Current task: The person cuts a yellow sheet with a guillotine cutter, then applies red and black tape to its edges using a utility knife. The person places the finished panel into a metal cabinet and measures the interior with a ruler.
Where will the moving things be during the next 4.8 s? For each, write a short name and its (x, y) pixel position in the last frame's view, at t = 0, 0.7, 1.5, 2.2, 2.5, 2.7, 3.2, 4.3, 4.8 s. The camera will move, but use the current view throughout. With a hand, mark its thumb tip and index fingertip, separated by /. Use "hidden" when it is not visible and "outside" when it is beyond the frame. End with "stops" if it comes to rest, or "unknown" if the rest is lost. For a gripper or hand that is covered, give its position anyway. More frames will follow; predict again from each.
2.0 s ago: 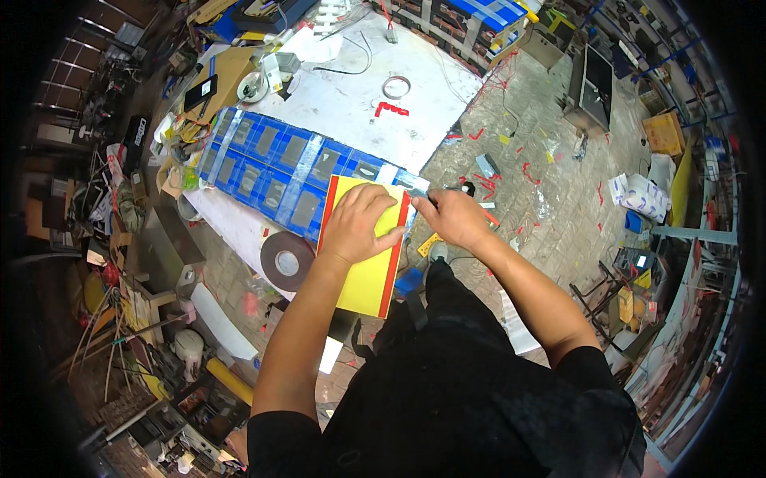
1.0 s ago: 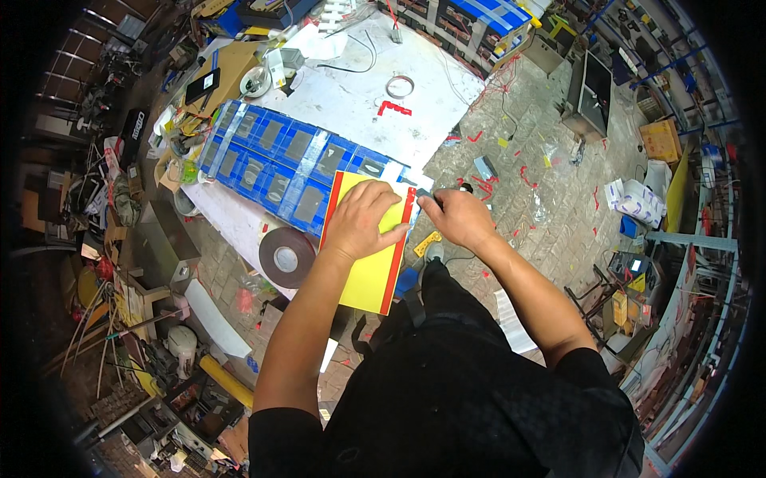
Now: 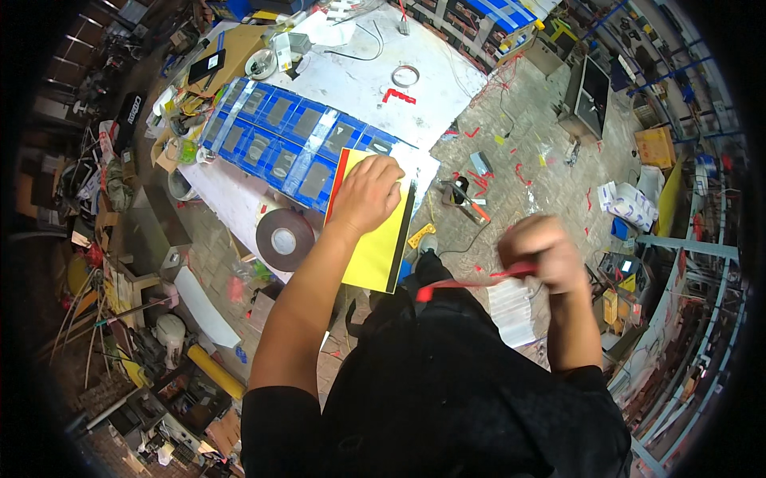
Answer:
yellow sheet with taped edges: (370, 221) (367, 216) (349, 211) (372, 192) stops
black utility knife: (534, 253) (589, 271) (554, 249) (508, 272) (517, 269) (508, 258) (475, 196) (421, 153) (424, 150)
red tape backing strip: (476, 281) (578, 261) (545, 245) (496, 245) (433, 269) (334, 308) (330, 342) hidden hidden
red tape backing strip: (334, 196) (331, 207) (362, 172) (405, 181) stops
left hand: (395, 186)/(398, 175) (363, 268)/(360, 276) (284, 187)/(298, 157) (491, 257)/(493, 235) (428, 289)/(422, 286) (341, 317)/(343, 316) (320, 317)/(315, 320) (386, 157)/(381, 135) (388, 160)/(384, 141)
right hand: (541, 261)/(534, 273) (572, 269)/(592, 265) (538, 247)/(549, 244) (515, 230)/(477, 251) (513, 230)/(483, 239) (503, 223)/(487, 243) (465, 173)/(474, 192) (399, 125)/(413, 133) (395, 127)/(413, 136)

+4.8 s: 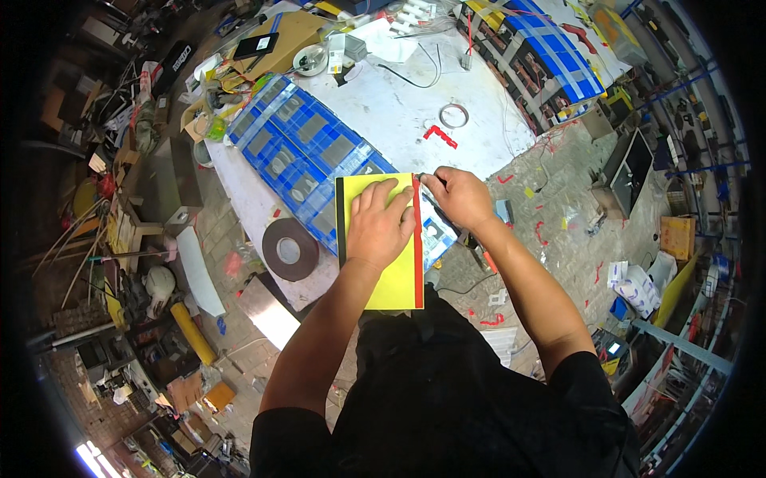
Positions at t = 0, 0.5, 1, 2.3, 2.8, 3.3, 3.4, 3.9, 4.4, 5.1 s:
black utility knife: (448, 209) (447, 205) (448, 205) (430, 172) (433, 168) (433, 168) (433, 168) (433, 169) (432, 170) (466, 184)
right hand: (425, 178)/(440, 190) (424, 180)/(436, 197) (426, 178)/(434, 197) (422, 180)/(419, 177) (421, 177)/(422, 175) (423, 177)/(419, 172) (422, 177)/(419, 173) (424, 177)/(425, 175) (422, 178)/(421, 174) (450, 192)/(448, 189)

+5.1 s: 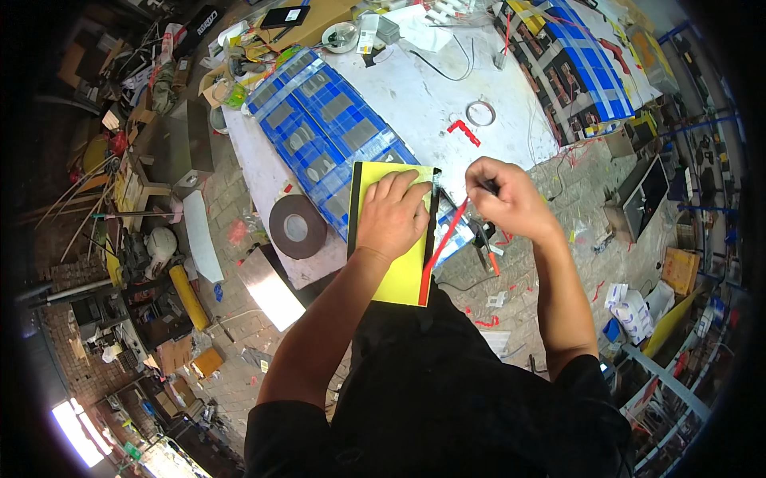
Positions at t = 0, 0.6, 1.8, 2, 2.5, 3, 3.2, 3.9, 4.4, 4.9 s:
yellow sheet with taped edges: (391, 234) (393, 233) (390, 233) (392, 233) (391, 232) (393, 233) (393, 233) (404, 224) (415, 220) (409, 241)
black utility knife: (490, 189) (530, 159) (513, 150) (515, 146) (506, 142) (484, 145) (468, 160) stops
red tape backing strip: (442, 245) (484, 142) (494, 142) (494, 142) (485, 149) (502, 134) stops
left hand: (419, 204)/(428, 186) (416, 206)/(425, 187) (410, 209)/(424, 189) (411, 209)/(426, 188) (411, 209)/(426, 190) (414, 209)/(427, 189) (417, 206)/(428, 188) (425, 199)/(430, 187) (339, 295)/(341, 282) (296, 315)/(298, 310)
right hand: (472, 194)/(469, 190) (521, 115)/(519, 124) (503, 130)/(523, 119) (503, 122)/(510, 120) (492, 123)/(500, 110) (472, 149)/(489, 129) (484, 179)/(490, 164) (444, 305)/(441, 294) (433, 289)/(433, 291) (432, 319)/(431, 311)

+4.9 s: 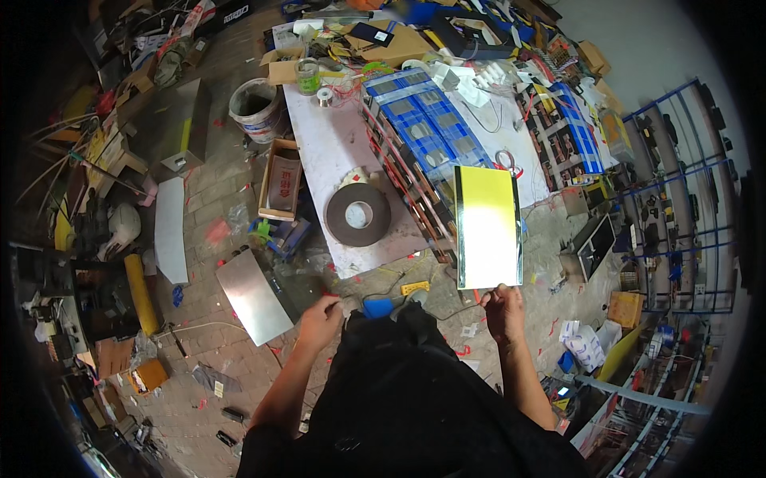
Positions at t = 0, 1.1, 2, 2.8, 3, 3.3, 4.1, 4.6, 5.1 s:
yellow sheet with taped edges: (488, 227) (414, 313) (424, 326) (382, 357) (349, 365) (284, 378) (144, 354) (105, 269) (114, 192)
left hand: (342, 306)/(339, 302) (351, 297)/(349, 287) (364, 327)/(366, 324) (313, 370)/(312, 357) (296, 389)/(289, 382) (239, 401)/(235, 400) (142, 388)/(137, 381) (102, 307)/(98, 295) (100, 213)/(102, 207)
right hand: (502, 288)/(501, 282) (472, 321)/(465, 321) (486, 314)/(477, 313) (440, 316)/(433, 318) (405, 324)/(401, 326) (329, 340)/(330, 340) (165, 342)/(164, 322) (119, 262)/(123, 243) (129, 187)/(138, 179)

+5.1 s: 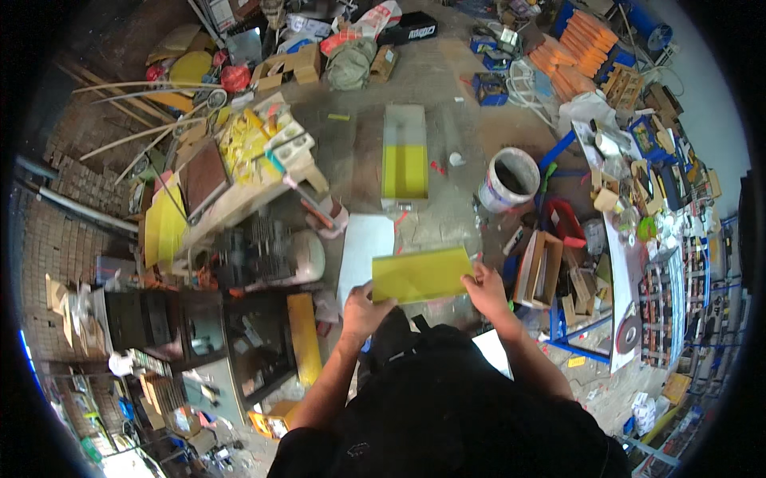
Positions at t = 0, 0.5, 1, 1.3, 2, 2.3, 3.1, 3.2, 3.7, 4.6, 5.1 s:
yellow sheet with taped edges: (420, 275) (416, 190) (406, 127) (398, 117) (398, 150) (400, 150) stops
left hand: (391, 303)/(383, 287) (394, 187)/(384, 186) (374, 121)/(371, 115) (368, 112)/(368, 107) (384, 138)/(381, 138) (388, 137)/(384, 138) (401, 135)/(401, 136) (401, 133)/(401, 135) (403, 130)/(403, 132) (401, 128)/(401, 128) (398, 125)/(398, 123)
right hand: (463, 280)/(470, 268) (451, 181)/(460, 177) (444, 110)/(445, 112) (425, 116)/(425, 118) (406, 156)/(401, 159) (405, 156)/(402, 158) (405, 152)/(406, 158) (404, 153)/(405, 158) (402, 158)/(402, 160) (397, 156)/(401, 150) (396, 161)/(395, 154)

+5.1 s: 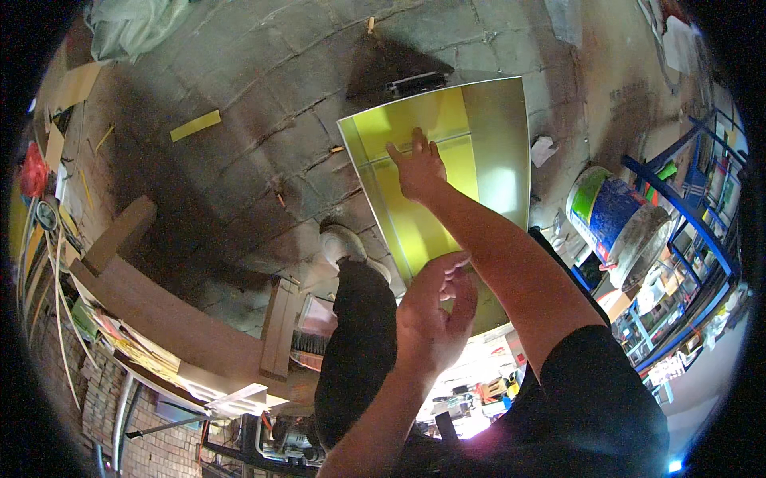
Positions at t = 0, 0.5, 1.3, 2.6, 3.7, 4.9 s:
yellow sheet with taped edges: (412, 123) (415, 116) (419, 118) (477, 207) hidden hidden
steel ruler: (237, 396) (237, 396) (237, 396) (237, 396) (217, 424) (220, 445)
left hand: (471, 282)/(466, 256) (459, 281)/(451, 261) (450, 276)/(441, 254) (390, 407)/(372, 389) (220, 426)/(227, 411) (162, 436)/(172, 415)
right hand: (411, 174)/(396, 142) (401, 168)/(383, 140) (387, 128)/(373, 100) (603, 340)/(604, 322) unknown

